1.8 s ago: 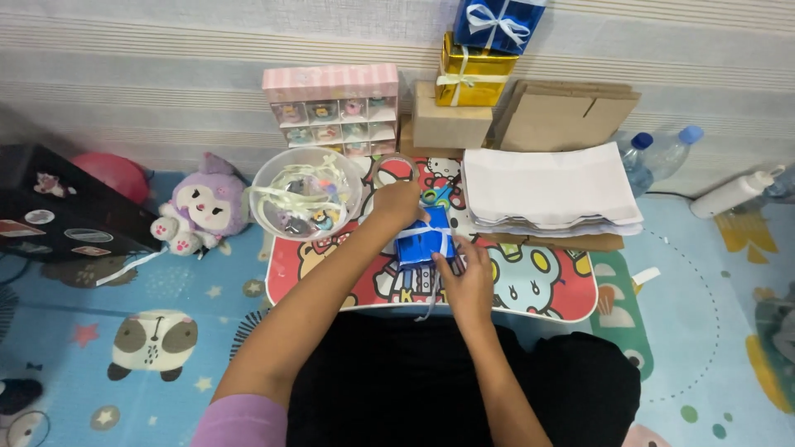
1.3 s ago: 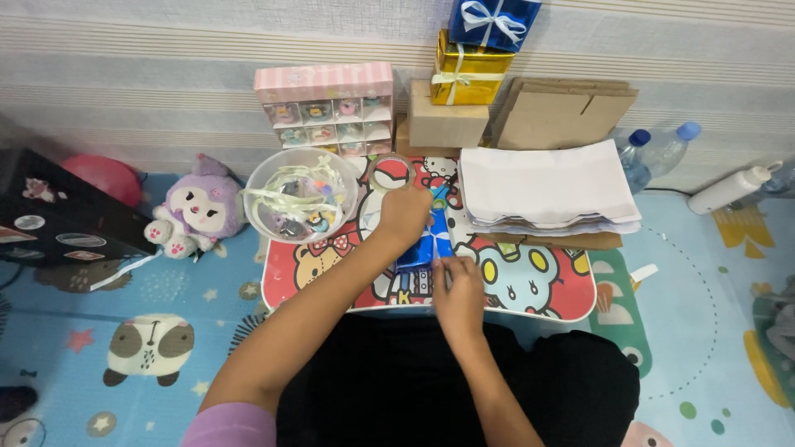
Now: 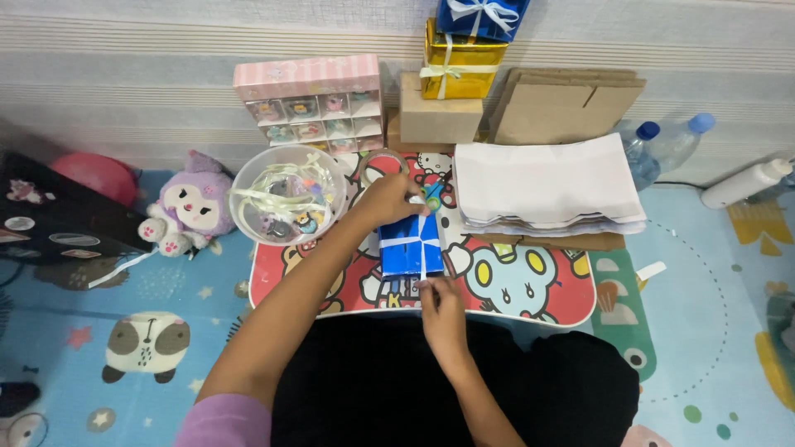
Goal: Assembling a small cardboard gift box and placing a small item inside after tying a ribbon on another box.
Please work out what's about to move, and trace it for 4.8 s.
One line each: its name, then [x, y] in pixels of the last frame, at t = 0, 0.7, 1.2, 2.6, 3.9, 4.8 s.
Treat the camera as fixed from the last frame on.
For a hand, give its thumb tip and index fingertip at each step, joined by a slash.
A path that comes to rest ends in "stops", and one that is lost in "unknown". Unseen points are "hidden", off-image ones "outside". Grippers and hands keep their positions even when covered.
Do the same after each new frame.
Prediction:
small blue foil-wrapped gift box: [410, 246] [411, 248] [409, 249] [382, 284] [374, 322] [391, 370]
white satin ribbon: [421, 242] [422, 244] [419, 247] [376, 267] [363, 308] [370, 376]
left hand: [421, 210]/[421, 206] [415, 211]/[412, 211] [416, 212]/[405, 218] [359, 229]/[371, 235] [355, 261]/[358, 268] [371, 291]/[386, 298]
right hand: [423, 285]/[414, 289] [424, 289]/[419, 289] [421, 288]/[419, 288] [438, 321]/[433, 329] [425, 337]/[427, 336] [428, 361]/[430, 367]

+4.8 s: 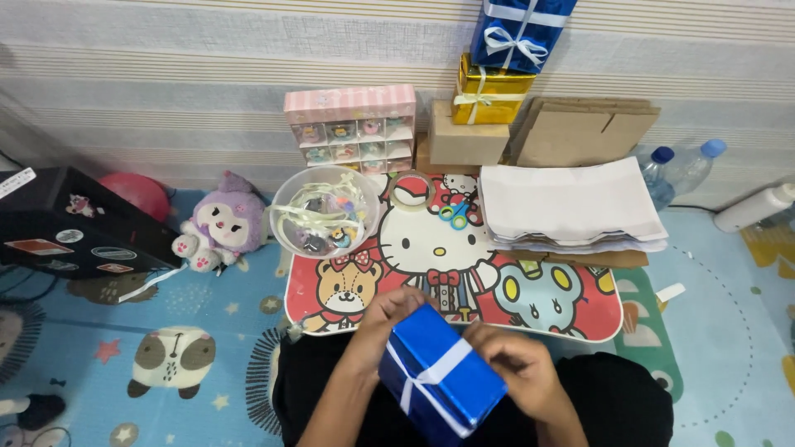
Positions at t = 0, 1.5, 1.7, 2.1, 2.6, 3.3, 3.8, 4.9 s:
small blue foil-wrapped gift box: [440, 375] [426, 280] [426, 278] [426, 275] [428, 269] [435, 277] [440, 274] [440, 281]
white satin ribbon: [419, 380] [430, 281] [431, 279] [433, 278] [430, 267] [436, 272] [440, 266] [438, 275]
left hand: [418, 298]/[430, 306] [418, 301]/[410, 293] [423, 300]/[415, 289] [428, 294]/[426, 291] [425, 278]/[425, 271] [431, 295]/[430, 289] [437, 285]/[435, 274] [452, 292]/[446, 295]
right hand: [475, 366]/[479, 371] [454, 290]/[453, 260] [454, 292]/[450, 272] [448, 292]/[449, 291] [445, 278]/[439, 276] [436, 298]/[437, 287] [447, 279]/[441, 275] [452, 275]/[463, 282]

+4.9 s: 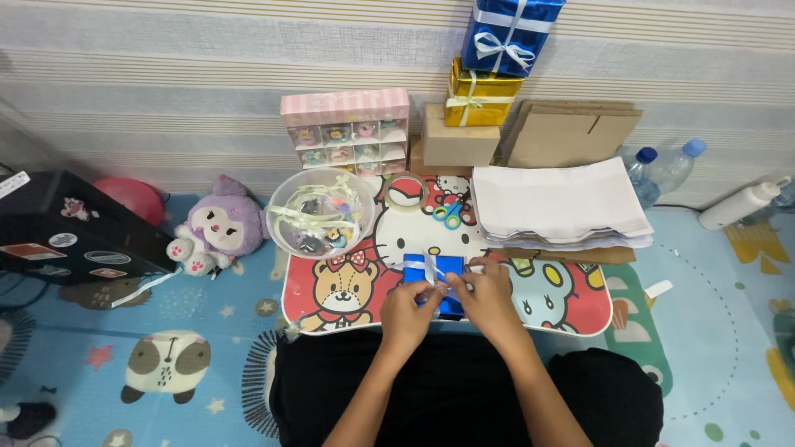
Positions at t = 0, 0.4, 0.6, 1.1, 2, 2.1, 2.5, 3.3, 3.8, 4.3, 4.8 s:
white satin ribbon: [432, 276] [434, 279] [433, 283] [438, 284] [436, 282] [437, 280] [432, 288] [430, 290] [429, 284] [437, 282] [437, 295]
left hand: [445, 292]/[440, 296] [437, 291]/[435, 297] [431, 292]/[428, 296] [443, 294]/[438, 293] [437, 295]/[436, 286] [439, 291]/[439, 278] [414, 287]/[407, 286] [407, 284]/[401, 283] [401, 293]/[415, 289] [438, 304]/[421, 305] [428, 295]/[420, 295]
right hand: [445, 276]/[456, 283] [446, 287]/[443, 285] [446, 312]/[443, 311] [449, 287]/[453, 274] [473, 283]/[476, 260] [467, 284]/[473, 263] [468, 281]/[469, 271] [464, 283]/[450, 283] [456, 292]/[444, 282] [474, 292]/[471, 284] [472, 284]/[471, 283]

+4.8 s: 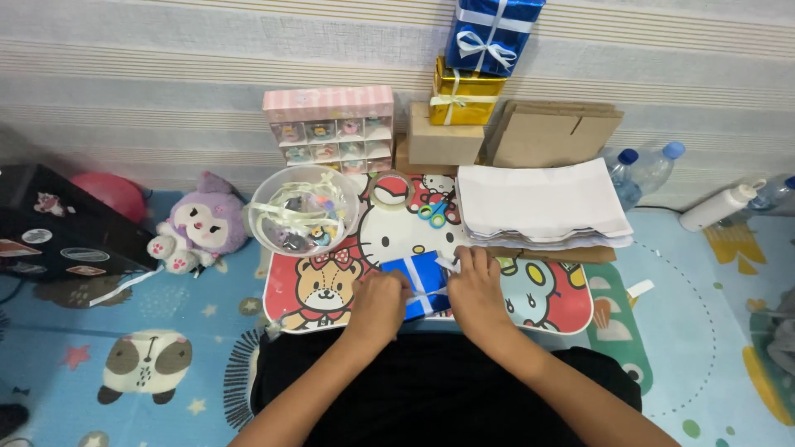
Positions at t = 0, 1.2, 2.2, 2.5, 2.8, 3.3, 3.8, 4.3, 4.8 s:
small blue foil-wrapped gift box: [416, 284] [410, 272] stops
white satin ribbon: [421, 293] [414, 276] stops
left hand: [411, 293]/[404, 293] [418, 284]/[418, 284] [411, 282]/[413, 283] [415, 287]/[419, 285] [421, 290]/[419, 287] [416, 281]/[421, 282] [416, 287]/[412, 281] [419, 290]/[415, 288] [418, 295]/[415, 290]
right hand: [456, 282]/[455, 281] [429, 292]/[423, 290] [423, 291]/[433, 286] [423, 292]/[437, 282] [420, 293]/[437, 285] [423, 296]/[425, 284] [426, 297]/[419, 286] [425, 290]/[430, 282] [421, 294]/[413, 278]

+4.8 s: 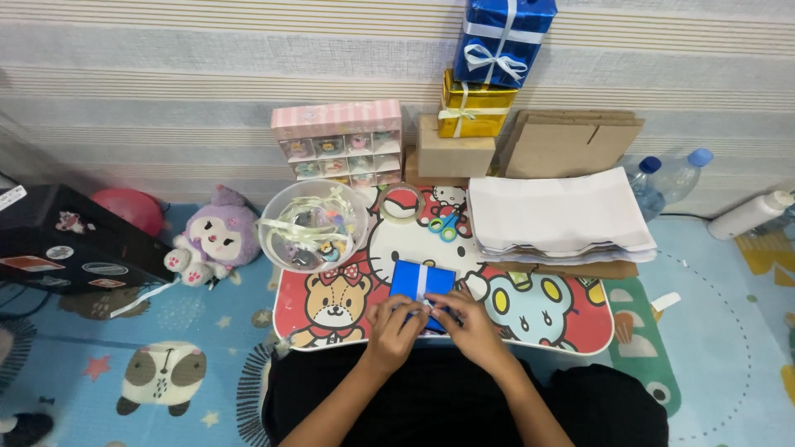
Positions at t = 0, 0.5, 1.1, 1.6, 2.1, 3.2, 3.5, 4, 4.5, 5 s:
small blue foil-wrapped gift box: [422, 288] [421, 291] [419, 289] [418, 288] [413, 285] stops
white satin ribbon: [422, 296] [423, 302] [422, 302] [421, 306] [420, 298] [413, 295] [413, 294] [400, 293] [411, 296] [415, 297]
left hand: [429, 316]/[426, 311] [426, 313]/[423, 310] [420, 315]/[420, 306] [416, 324]/[416, 315] [415, 327]/[413, 321] [405, 313]/[400, 301] [398, 310]/[397, 301] [404, 311]/[391, 294] [413, 307]/[410, 295] [412, 311]/[414, 296]
right hand: [432, 314]/[425, 297] [435, 304]/[426, 304] [433, 304]/[430, 302] [432, 298]/[431, 293] [433, 283]/[435, 279] [423, 315]/[426, 308] [442, 301]/[442, 298] [451, 292]/[441, 282] [436, 313]/[434, 307] [442, 307]/[436, 296]

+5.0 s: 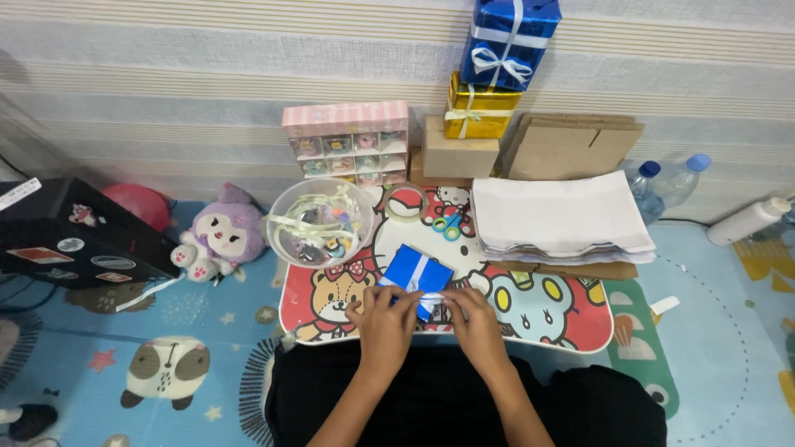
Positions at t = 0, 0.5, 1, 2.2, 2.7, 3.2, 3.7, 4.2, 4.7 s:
left hand: [417, 308]/[419, 294] [416, 308]/[419, 287] [412, 299]/[413, 281] [420, 281]/[416, 265] [408, 273]/[413, 263] [411, 268]/[410, 262] [412, 292]/[410, 290] [410, 292]/[408, 291] [405, 297]/[405, 298]
right hand: [447, 305]/[440, 294] [448, 305]/[445, 296] [452, 302]/[449, 297] [411, 313]/[402, 312] [410, 316]/[404, 320] [409, 319]/[401, 330] [435, 293]/[437, 277] [419, 315]/[422, 280] [424, 291]/[418, 287]

